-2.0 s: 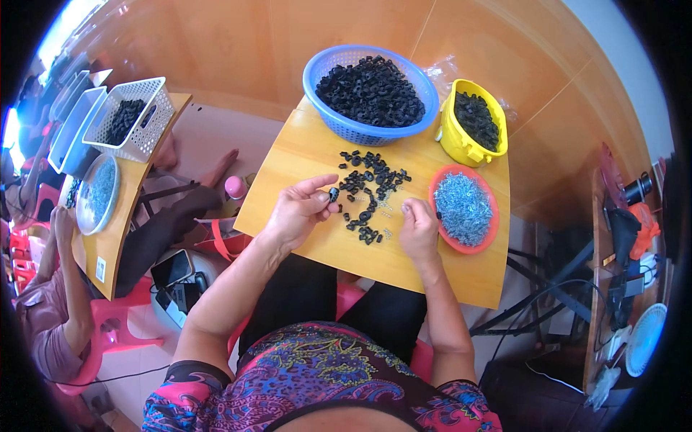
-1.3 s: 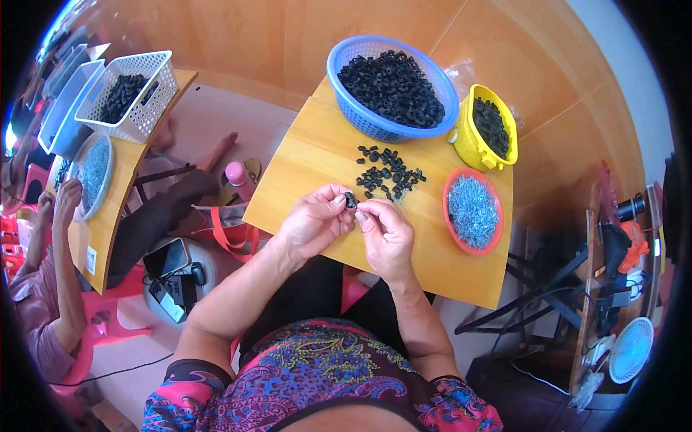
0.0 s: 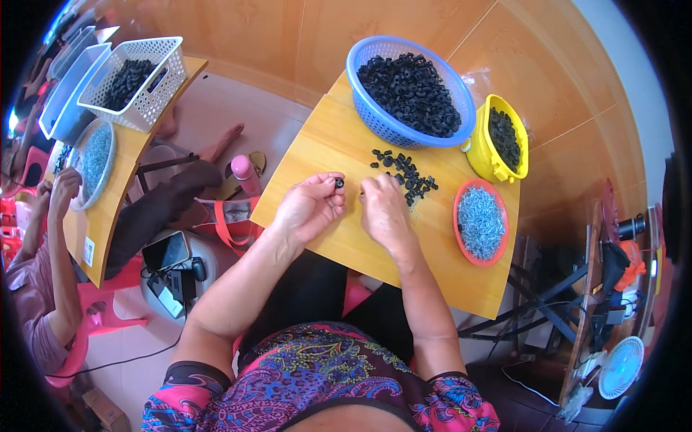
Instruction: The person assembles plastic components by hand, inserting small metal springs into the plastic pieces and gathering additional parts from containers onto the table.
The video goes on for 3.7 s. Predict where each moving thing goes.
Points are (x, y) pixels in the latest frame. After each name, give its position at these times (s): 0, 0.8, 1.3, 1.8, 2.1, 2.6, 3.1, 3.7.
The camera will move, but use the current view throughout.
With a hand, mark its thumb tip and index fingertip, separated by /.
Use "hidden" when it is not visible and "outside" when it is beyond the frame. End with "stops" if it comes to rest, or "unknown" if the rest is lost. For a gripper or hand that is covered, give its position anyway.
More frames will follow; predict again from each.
black plastic housing: (338, 183) (358, 202) (363, 205) (368, 212) hidden hidden hidden hidden
left hand: (333, 181)/(340, 178) (354, 200)/(360, 196) (359, 207)/(364, 198) (367, 214)/(374, 206) (348, 199)/(350, 191) (345, 197)/(346, 183) (386, 165)/(385, 160) (384, 165)/(389, 157)
right hand: (369, 198)/(368, 191) (366, 211)/(367, 208) (372, 214)/(373, 210) (375, 218)/(375, 214) (476, 175)/(472, 174) (442, 213)/(445, 206) (423, 221)/(426, 214) (417, 218)/(418, 216)

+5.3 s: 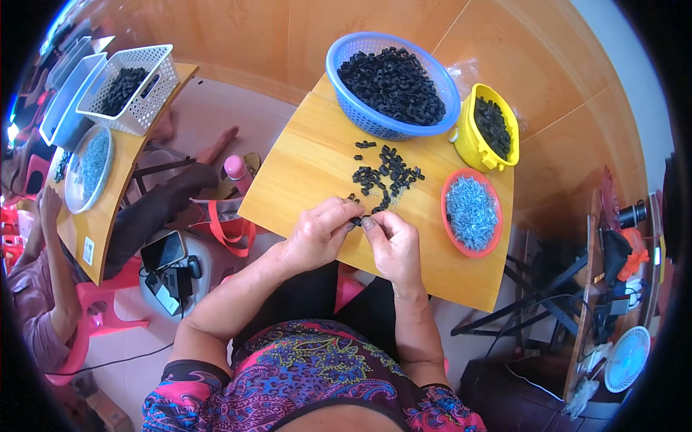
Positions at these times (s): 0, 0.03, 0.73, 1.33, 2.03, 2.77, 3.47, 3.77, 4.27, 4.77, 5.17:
black plastic housing: (356, 220) (357, 221) (329, 192) (342, 201) (341, 206) (356, 213) hidden hidden hidden hidden hidden
small black plastic insert: hidden hidden hidden (352, 200) (347, 208) (362, 215) hidden hidden hidden hidden hidden
black plastic housing: hidden hidden hidden hidden hidden hidden hidden hidden hidden (383, 173) (351, 203)
left hand: (349, 224)/(360, 211) (350, 225)/(360, 213) (335, 198)/(334, 191) (340, 203)/(343, 195) (342, 209)/(346, 202) (349, 215)/(354, 198) (350, 185)/(352, 167) (380, 167)/(390, 157) (377, 177)/(381, 176) (377, 179)/(378, 174) (351, 205)/(351, 197)
right hand: (365, 222)/(367, 228) (366, 221)/(367, 228) (364, 163)/(364, 160) (357, 205)/(357, 199) (350, 212)/(351, 211) (370, 214)/(370, 210) (422, 199)/(424, 192) (416, 206)/(418, 200) (402, 214)/(405, 214) (403, 211)/(406, 213) (391, 218)/(391, 220)

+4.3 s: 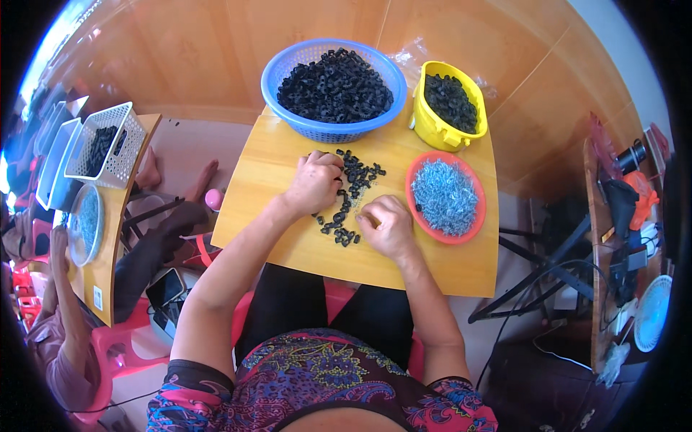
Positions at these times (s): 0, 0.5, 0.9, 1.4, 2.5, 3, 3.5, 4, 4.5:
black plastic housing: hidden (339, 178) (302, 216) (305, 232) (289, 209) (297, 219) (298, 223) (301, 229) hidden
small metal spring: hidden hidden (341, 225) (310, 233) hidden hidden hidden hidden hidden
small black plastic insert: hidden hidden hidden hidden (313, 195) (301, 219) (303, 224) (305, 229) hidden
left hand: (337, 184)/(341, 182) (334, 187)/(333, 181) (303, 219)/(301, 210) (307, 237)/(309, 226) (286, 213)/(287, 207) (294, 222)/(299, 214) (296, 224)/(300, 219) (302, 230)/(307, 225) (297, 222)/(296, 204)
right hand: (367, 215)/(369, 215) (368, 213)/(371, 214) (347, 224)/(348, 225) (312, 235)/(319, 237) (317, 193)/(317, 192) (304, 224)/(303, 219) (304, 230)/(303, 225) (305, 231)/(308, 227) (409, 152)/(405, 151)

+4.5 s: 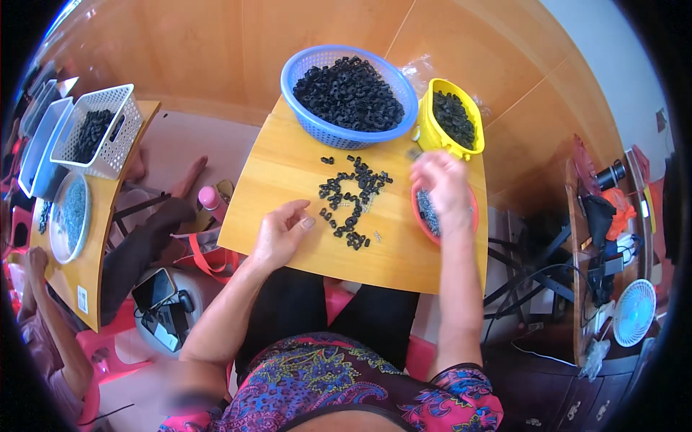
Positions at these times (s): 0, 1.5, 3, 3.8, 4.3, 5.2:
black plastic housing: hidden (348, 178) (326, 218) (302, 196) (303, 198) (313, 207)
left hand: (314, 223)/(312, 205) (344, 184)/(354, 178) (328, 224)/(329, 211) (299, 200)/(299, 192) (299, 199)/(302, 195) (307, 208)/(311, 202)
right hand: (426, 164)/(422, 163) (381, 200)/(379, 188) (340, 219)/(337, 216) (395, 204)/(397, 197) (358, 210)/(357, 205) (380, 214)/(381, 213)

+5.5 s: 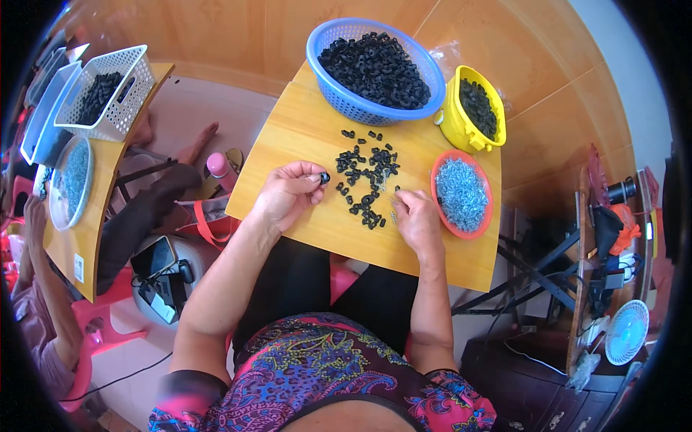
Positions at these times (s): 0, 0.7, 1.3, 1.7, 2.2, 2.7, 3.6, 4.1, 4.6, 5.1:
black plastic housing: (324, 177) (326, 179) (346, 200) (347, 201) (348, 205) (352, 208) hidden hidden hidden hidden
small black plastic insert: hidden (375, 190) (355, 201) (353, 204) (353, 207) (357, 209) hidden hidden hidden hidden
left hand: (319, 179)/(322, 174) (320, 179)/(324, 175) (339, 199)/(344, 191) (340, 200)/(345, 193) (346, 207)/(351, 201) (348, 209)/(353, 202) (326, 201)/(326, 190) (338, 209)/(336, 184) (342, 203)/(348, 187) (336, 202)/(340, 183)
right hand: (399, 205)/(399, 200) (381, 199)/(380, 192) (363, 203)/(362, 198) (358, 208)/(357, 203) (356, 211)/(358, 208) (355, 212)/(357, 204) (459, 153)/(456, 151) (372, 236)/(385, 213) (378, 204)/(380, 192) (371, 197)/(371, 195)

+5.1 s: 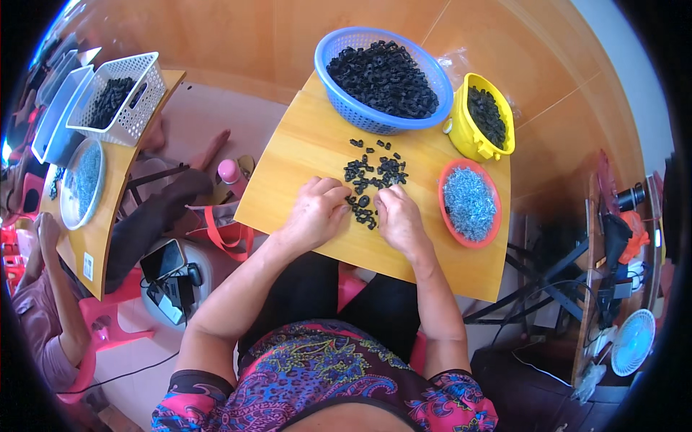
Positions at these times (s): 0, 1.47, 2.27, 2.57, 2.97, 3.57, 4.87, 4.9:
black plastic housing: (349, 199) (327, 179) (327, 181) (330, 184) (328, 185) (331, 186) (336, 197) (337, 196)
left hand: (342, 211)/(347, 192) (320, 178)/(329, 174) (321, 179)/(327, 177) (324, 183)/(331, 183) (322, 180)/(329, 181) (323, 182)/(331, 183) (331, 194)/(336, 194) (331, 193)/(336, 194)
right hand: (378, 206)/(378, 205) (357, 200)/(356, 193) (362, 201)/(361, 194) (375, 198)/(370, 192) (375, 202)/(368, 197) (368, 192)/(372, 187) (412, 217)/(415, 210) (411, 216)/(413, 208)

